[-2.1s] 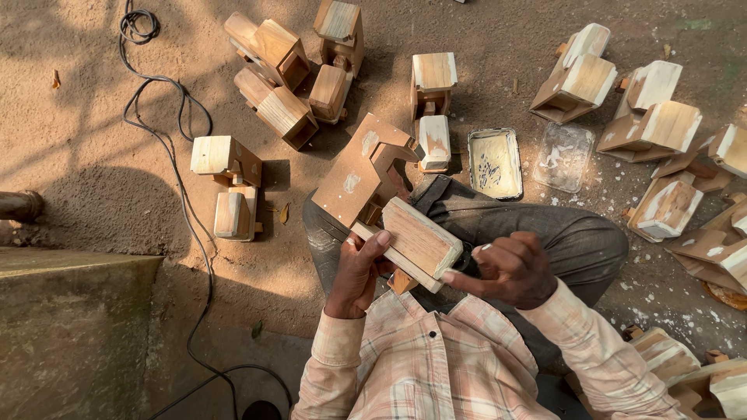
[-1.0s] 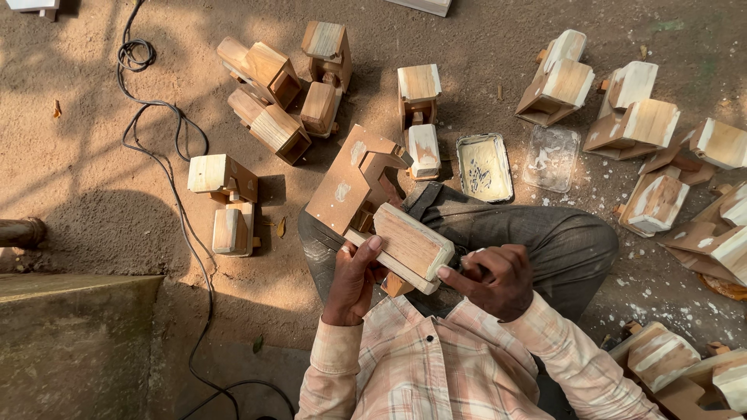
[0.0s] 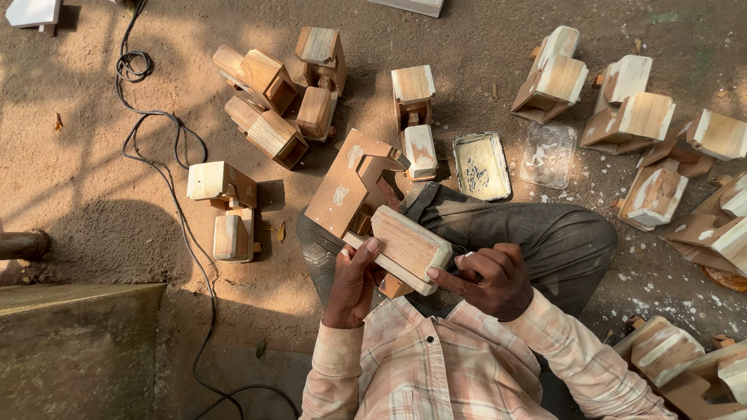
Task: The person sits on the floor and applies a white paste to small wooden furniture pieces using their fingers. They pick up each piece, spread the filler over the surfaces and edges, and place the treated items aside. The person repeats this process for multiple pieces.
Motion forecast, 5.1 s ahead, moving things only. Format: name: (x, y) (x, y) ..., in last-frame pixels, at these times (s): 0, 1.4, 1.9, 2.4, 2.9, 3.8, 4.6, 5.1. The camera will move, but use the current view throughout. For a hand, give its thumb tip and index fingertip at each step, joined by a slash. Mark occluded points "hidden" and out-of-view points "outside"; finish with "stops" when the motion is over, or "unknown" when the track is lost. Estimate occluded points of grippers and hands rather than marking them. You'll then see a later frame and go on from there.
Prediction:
wooden toy truck: (379, 217) (398, 223) (408, 224) (415, 229) (411, 224) (424, 233) (418, 230) (417, 219)
left hand: (371, 243)/(379, 233) (399, 259)/(382, 225) (404, 265)/(389, 227) (407, 269)/(396, 229) (402, 264)/(390, 229) (409, 275)/(399, 228) (407, 269)/(400, 222) (417, 259)/(395, 205)
right hand: (465, 256)/(434, 269) (456, 327)/(431, 275) (469, 330)/(442, 281) (466, 337)/(445, 281) (459, 361)/(441, 305) (459, 329)/(438, 270) (496, 309)/(474, 258) (518, 262)/(531, 228)

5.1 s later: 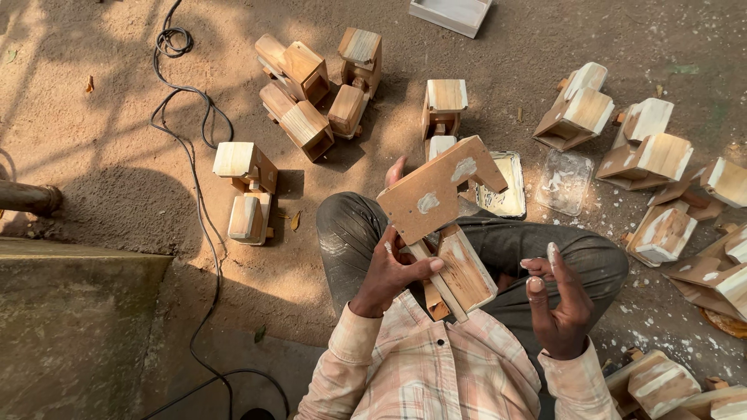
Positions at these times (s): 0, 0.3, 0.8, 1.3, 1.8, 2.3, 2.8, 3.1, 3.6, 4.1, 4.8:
wooden toy truck: (441, 224) (445, 223) (455, 239) (448, 233) (433, 226) (424, 224) (410, 221) (412, 225) (425, 213) (465, 210) (515, 230)
left hand: (438, 262)/(420, 209) (442, 259)/(425, 230) (430, 264)/(441, 246) (410, 253)/(445, 244) (403, 249)/(438, 235) (400, 245)/(427, 229) (412, 249)/(426, 243) (434, 264)/(416, 238) (462, 280)/(416, 248) (483, 296)/(450, 247) (534, 326)/(488, 260)
right hand: (534, 279)/(551, 247) (538, 277)/(558, 239) (530, 278)/(543, 243) (515, 284)/(537, 243) (504, 303)/(533, 257) (488, 313)/(551, 267) (487, 298)/(547, 251) (485, 287)/(520, 238) (495, 279)/(482, 248) (530, 276)/(506, 242) (555, 281)/(514, 242)

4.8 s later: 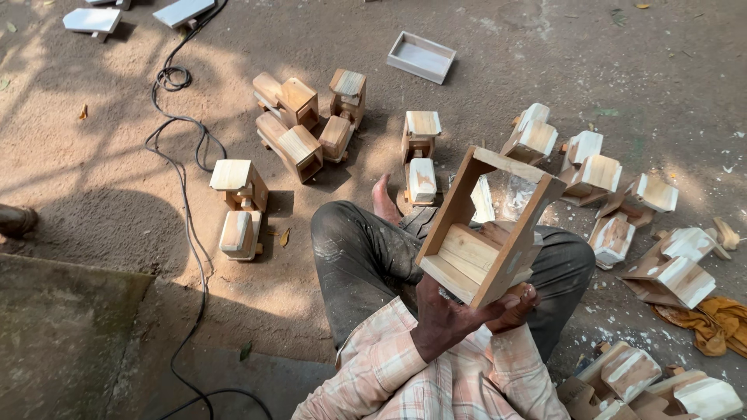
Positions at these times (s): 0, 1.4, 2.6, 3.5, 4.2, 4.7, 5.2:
wooden toy truck: (488, 229) (446, 209) (395, 206) (418, 195) (428, 198) (430, 199) (437, 183)
left hand: (511, 303)/(468, 251) (447, 248)/(394, 207) (404, 245)/(366, 210) (426, 236)/(375, 198) (436, 243)/(382, 204) (438, 244)/(383, 204) (448, 228)/(395, 183)
right hand: (525, 275)/(488, 246) (465, 248)/(469, 228) (476, 210)/(455, 187) (478, 238)/(479, 222) (456, 252)/(438, 251) (457, 258)/(439, 254) (448, 266)/(449, 238)

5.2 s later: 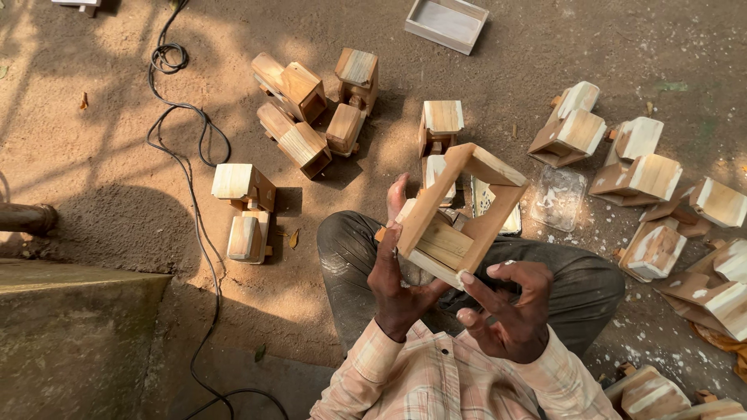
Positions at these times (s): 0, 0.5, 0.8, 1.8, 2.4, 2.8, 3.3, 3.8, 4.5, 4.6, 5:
wooden toy truck: (455, 218) (462, 218) (461, 217) (462, 220) (457, 223) (459, 234) (446, 247) (395, 250) (399, 245) (401, 245) (406, 245)
left hand: (466, 266)/(404, 223) (459, 273)/(402, 229) (459, 267)/(405, 228) (461, 272)/(410, 229) (466, 272)/(408, 229) (454, 280)/(406, 229) (445, 292)/(395, 239) (403, 302)/(343, 264) (409, 297)/(344, 268) (411, 296)/(347, 265) (417, 297)/(355, 258)
right hand: (463, 309)/(466, 279) (425, 314)/(430, 260) (435, 308)/(442, 260) (437, 313)/(442, 261) (463, 296)/(474, 235) (510, 258)/(581, 209) (517, 260)/(566, 222) (505, 205)/(498, 183) (498, 205)/(479, 180) (497, 207)/(479, 186) (507, 206)/(508, 187)

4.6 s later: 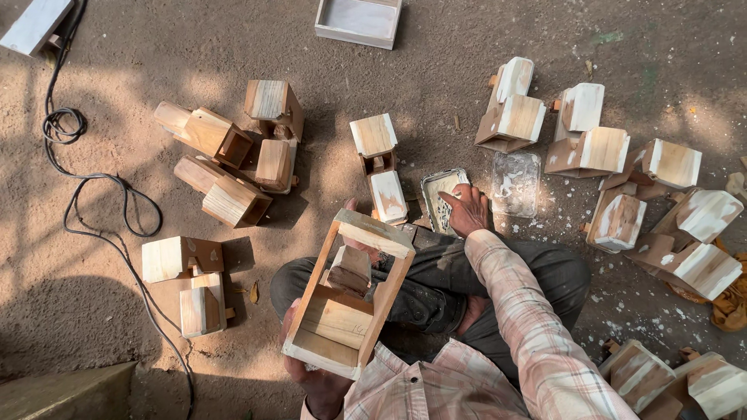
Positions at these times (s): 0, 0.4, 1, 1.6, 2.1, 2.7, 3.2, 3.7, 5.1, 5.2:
wooden toy truck: (350, 292) (356, 291) (374, 303) (377, 306) (379, 307) (386, 305) (396, 308) (398, 312) (407, 313) (406, 312)
left hand: (376, 338)/(290, 342) (381, 340)/(300, 325) (390, 350)/(316, 316) (395, 352)/(318, 322) (398, 357)/(318, 327) (397, 355)/(319, 322) (408, 357)/(334, 318) (411, 362)/(334, 322) (415, 364)/(343, 321) (413, 362)/(342, 319)
right hand: (454, 203)/(431, 184) (459, 208)/(456, 186) (465, 267)/(451, 278) (474, 272)/(450, 286) (484, 274)/(461, 292) (487, 276)/(463, 298) (483, 246)/(431, 265) (479, 235)/(424, 264) (486, 232)/(441, 249) (493, 230)/(451, 232)

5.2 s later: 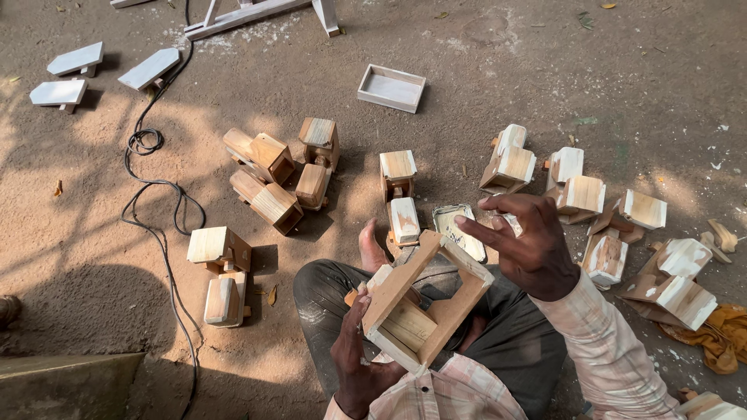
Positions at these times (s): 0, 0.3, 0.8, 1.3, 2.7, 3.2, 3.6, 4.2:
wooden toy truck: (420, 301) (424, 305) (423, 296) (502, 255) (601, 315) (573, 276) (566, 273) (566, 273)
left hand: (423, 349)/(366, 295) (424, 352)/(371, 297) (416, 326)/(378, 288) (389, 298)/(358, 272) (375, 310)/(350, 289) (378, 309)/(352, 286) (383, 307)/(356, 283) (258, 281)/(224, 287)
right hand: (496, 225)/(463, 217) (478, 272)/(475, 193) (478, 311)/(483, 200) (514, 323)/(526, 228) (609, 369)/(616, 294) (574, 318)/(583, 250) (561, 322)/(576, 257) (579, 308)/(624, 255)

